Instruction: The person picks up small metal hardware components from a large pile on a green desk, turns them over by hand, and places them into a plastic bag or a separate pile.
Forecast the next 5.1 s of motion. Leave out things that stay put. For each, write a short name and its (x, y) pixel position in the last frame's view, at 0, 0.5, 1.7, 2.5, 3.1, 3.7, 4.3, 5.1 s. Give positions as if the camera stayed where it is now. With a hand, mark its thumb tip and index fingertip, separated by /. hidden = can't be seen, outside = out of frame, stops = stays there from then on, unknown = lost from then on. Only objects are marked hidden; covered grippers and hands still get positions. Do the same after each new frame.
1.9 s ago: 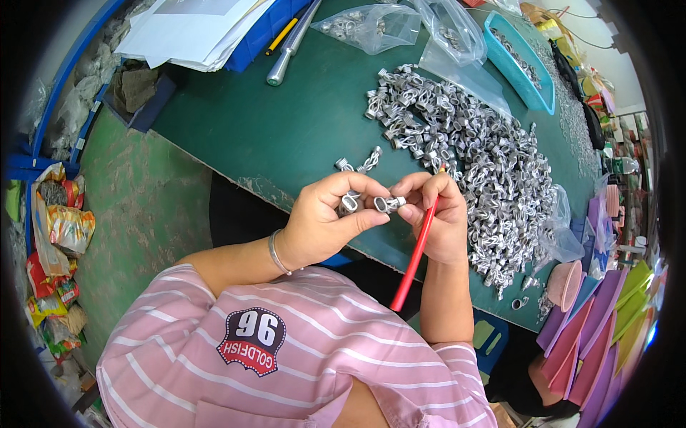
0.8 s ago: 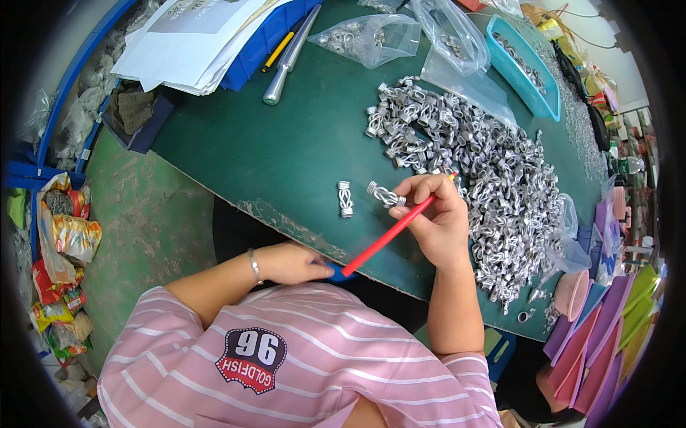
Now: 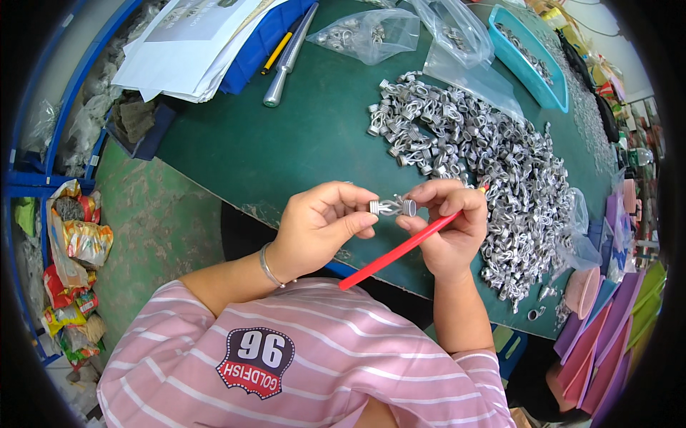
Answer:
red pencil: (414, 242) (361, 232) (435, 266) (443, 241) (433, 237) (451, 253) (453, 244) (436, 225)
silver metal ring: hidden (452, 242) (448, 238) (395, 232) (379, 221) (397, 209) hidden hidden
small heap of silver connectors: (405, 120) (405, 120) (405, 120) (405, 120) (405, 120) (405, 120) (405, 120) (424, 145)
left hand: (370, 218)/(374, 202) (311, 155)/(315, 167) (337, 230)/(345, 230) (398, 241)/(410, 222) (390, 223)/(401, 220) (411, 214)/(418, 212) (353, 20)/(357, 14) (436, 156)/(447, 123)
right hand: (401, 219)/(440, 212) (358, 218)/(375, 211) (443, 249)/(462, 253) (457, 222)/(470, 219) (441, 219)/(458, 218) (465, 200)/(475, 218) (469, 205)/(477, 216) (448, 190)/(459, 184)

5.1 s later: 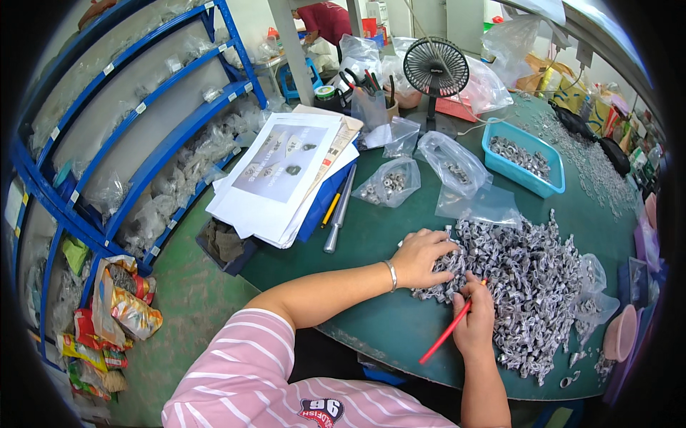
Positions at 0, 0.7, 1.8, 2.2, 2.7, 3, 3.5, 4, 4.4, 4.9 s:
red pencil: (451, 325) (508, 389) (471, 368) (455, 387) (448, 389) (445, 376) (600, 252) (454, 350) (461, 386) (442, 388)
small heap of silver connectors: (442, 267) (434, 301) (426, 297) stops
silver metal bead: hidden (473, 352) (442, 363) (442, 362) hidden hidden hidden hidden hidden hidden
silver metal bead: hidden (481, 341) (481, 340) (452, 357) (447, 353) (445, 348) hidden hidden hidden hidden
twisted silver metal connector: hidden hidden hidden hidden hidden hidden hidden hidden (448, 347) (438, 358)
left hand: (448, 274)/(454, 246) (436, 300)/(444, 291) (439, 366)/(443, 358) (438, 364)/(442, 354) (435, 364)/(436, 357) (431, 364)/(436, 342) (425, 353)/(431, 337) (400, 333)/(405, 323) (423, 354)/(431, 336) (422, 356)/(427, 347)
right hand: (458, 298)/(466, 291) (519, 344)/(516, 346) (484, 346)/(488, 348) (449, 365)/(471, 365) (444, 361)/(459, 362) (443, 356)/(455, 357) (609, 251)/(611, 252) (463, 334)/(472, 334) (461, 351)/(470, 350) (439, 367)/(466, 369)

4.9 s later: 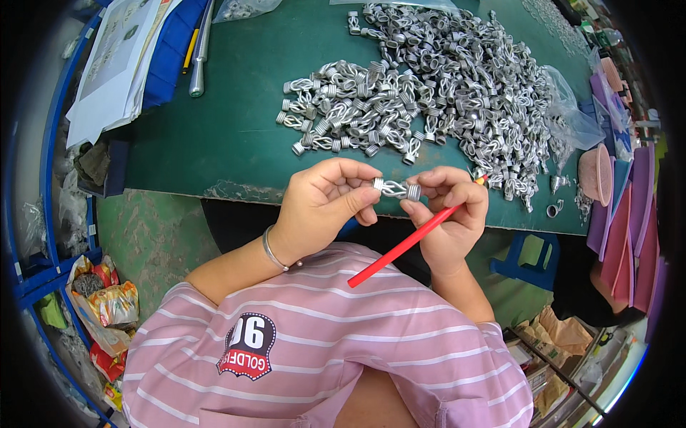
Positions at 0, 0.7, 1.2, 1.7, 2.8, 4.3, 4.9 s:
red pencil: (418, 234) (419, 189) (430, 241) (419, 233) (428, 231) (428, 229) (498, 214)
twisted silver metal connector: (397, 189) (341, 179) (347, 190) (353, 181) (354, 193) (348, 183) (340, 200)
twisted silver metal connector: (413, 149) (421, 140) (390, 190) (393, 183) (392, 183) (392, 181) (364, 193)
left hand: (372, 190)/(376, 176) (366, 178)/(360, 184) (383, 201)/(382, 185) (377, 181)/(384, 182) (388, 203)/(388, 179) (375, 183)/(380, 175) (346, 159)/(374, 169)
right hand: (404, 203)/(444, 200) (419, 156)/(438, 163) (408, 195)/(431, 193) (395, 200)/(436, 196) (407, 194)/(440, 184) (406, 184)/(432, 178) (480, 177)/(449, 154)

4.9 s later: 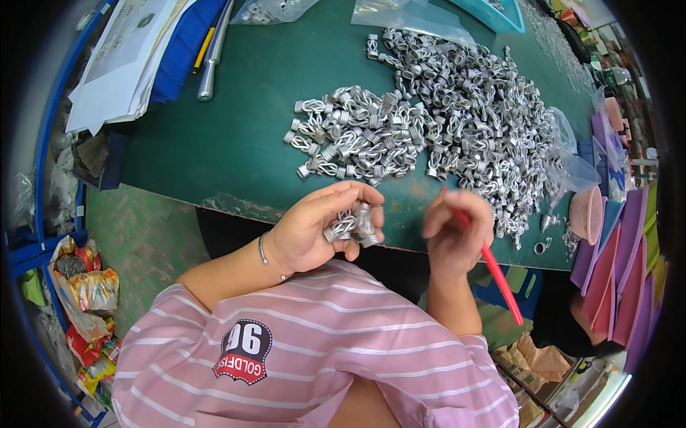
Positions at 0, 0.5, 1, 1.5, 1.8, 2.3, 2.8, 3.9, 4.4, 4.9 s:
red pencil: (489, 257) (425, 229) (474, 254) (422, 262) (491, 254) (413, 251) (411, 229) (433, 253) (419, 200) (438, 244)
twisted silver metal connector: (340, 227) (293, 239) hidden hidden hidden hidden hidden hidden hidden hidden
twisted silver metal connector: hidden hidden (420, 198) (394, 215) (390, 211) (370, 212) (344, 209) (348, 215) (339, 200) (342, 204)
twisted silver metal connector: hidden hidden (388, 217) hidden hidden hidden (386, 216) (391, 219) (350, 203) (355, 206)
left hand: (350, 188)/(376, 200) (307, 220)/(312, 225) (322, 256)/(323, 249) (376, 224)/(381, 205) (364, 205)/(372, 206) (364, 190)/(379, 183) (369, 224)/(370, 205) (376, 229)/(382, 204) (368, 207)/(364, 204) (375, 221)/(374, 205)
right hand: (477, 222)/(451, 196) (428, 182)/(442, 183) (441, 206)/(456, 201) (404, 228)/(435, 222) (482, 226)/(462, 199) (392, 225)/(409, 227) (399, 215)/(418, 212) (404, 235)/(439, 230) (403, 188)/(426, 183) (413, 213)/(434, 215)

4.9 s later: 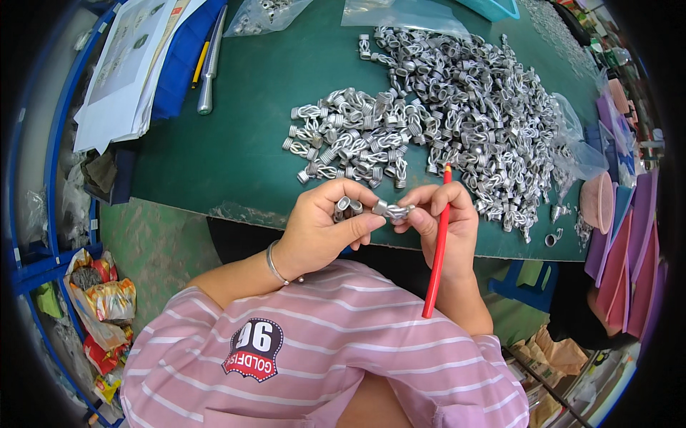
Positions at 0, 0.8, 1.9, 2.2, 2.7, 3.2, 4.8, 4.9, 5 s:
red pencil: (441, 242) (428, 261) (422, 243) (429, 262) (409, 195) (397, 185) (410, 260) (411, 262) (406, 234)
twisted silver metal connector: (342, 207) (348, 207) (345, 215) (346, 211) (300, 266) hidden hidden hidden hidden
twisted silver metal connector: (355, 208) (354, 233) (347, 224) (346, 222) hidden hidden hidden hidden hidden
twisted silver metal connector: (393, 211) (381, 223) hidden hidden hidden hidden hidden hidden hidden
twisted silver metal connector: hidden hidden (391, 216) (394, 223) (313, 265) hidden hidden hidden hidden
twisted silver metal connector: hidden hidden hidden hidden hidden hidden (372, 219) (366, 218) (334, 220)
left hand: (375, 221)/(374, 205) (370, 205)/(387, 202) (377, 229)/(381, 206) (375, 223)/(384, 210) (317, 247)/(328, 245) (336, 235)/(340, 226) (357, 200)/(376, 199) (353, 196)/(373, 196) (340, 188)/(354, 195)
right hand: (414, 212)/(435, 212) (390, 239)/(429, 242) (397, 223)/(428, 219) (393, 236)/(442, 233) (406, 172)/(417, 171) (397, 166)/(398, 158) (384, 231)/(416, 236) (383, 230)/(413, 237) (381, 204)/(404, 206)

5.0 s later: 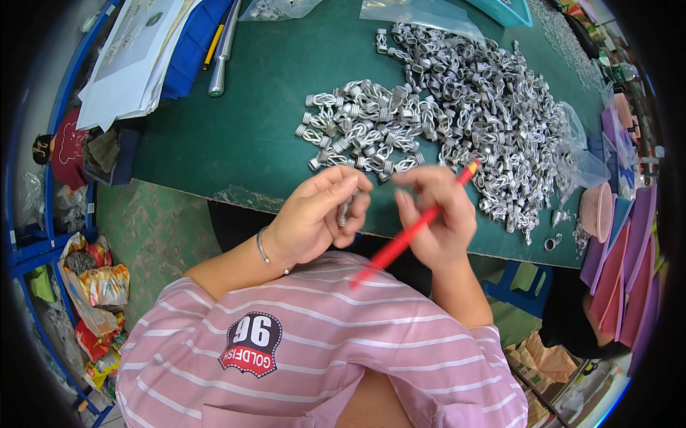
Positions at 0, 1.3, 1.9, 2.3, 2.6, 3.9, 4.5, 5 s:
red pencil: (416, 227) (425, 230) (424, 240) (410, 234) (415, 234) (426, 240) (439, 204) (442, 239)
twisted silver metal connector: (344, 210) (360, 206) (355, 193) (357, 206) (357, 213) (353, 222) (343, 195) (350, 207)
twisted silver metal connector: hidden (394, 205) (399, 199) (393, 203) (395, 209) (395, 218) (353, 188) (362, 198)
twisted silver metal connector: hidden (416, 166) (416, 166) (416, 166) (416, 166) (416, 166) (416, 166) (398, 202)
left hand: (352, 178)/(366, 186) (383, 224)/(389, 196) (376, 203)/(382, 181) (382, 217)/(387, 197) (381, 217)/(387, 197) (387, 229)/(391, 204) (365, 192)/(370, 190) (388, 217)/(389, 193)
right hand: (392, 196)/(416, 199) (403, 205)/(429, 203) (396, 213)/(435, 216) (390, 206)/(414, 212) (393, 209)/(419, 214) (399, 222)/(432, 214) (422, 184)/(446, 184) (418, 206)/(439, 207)

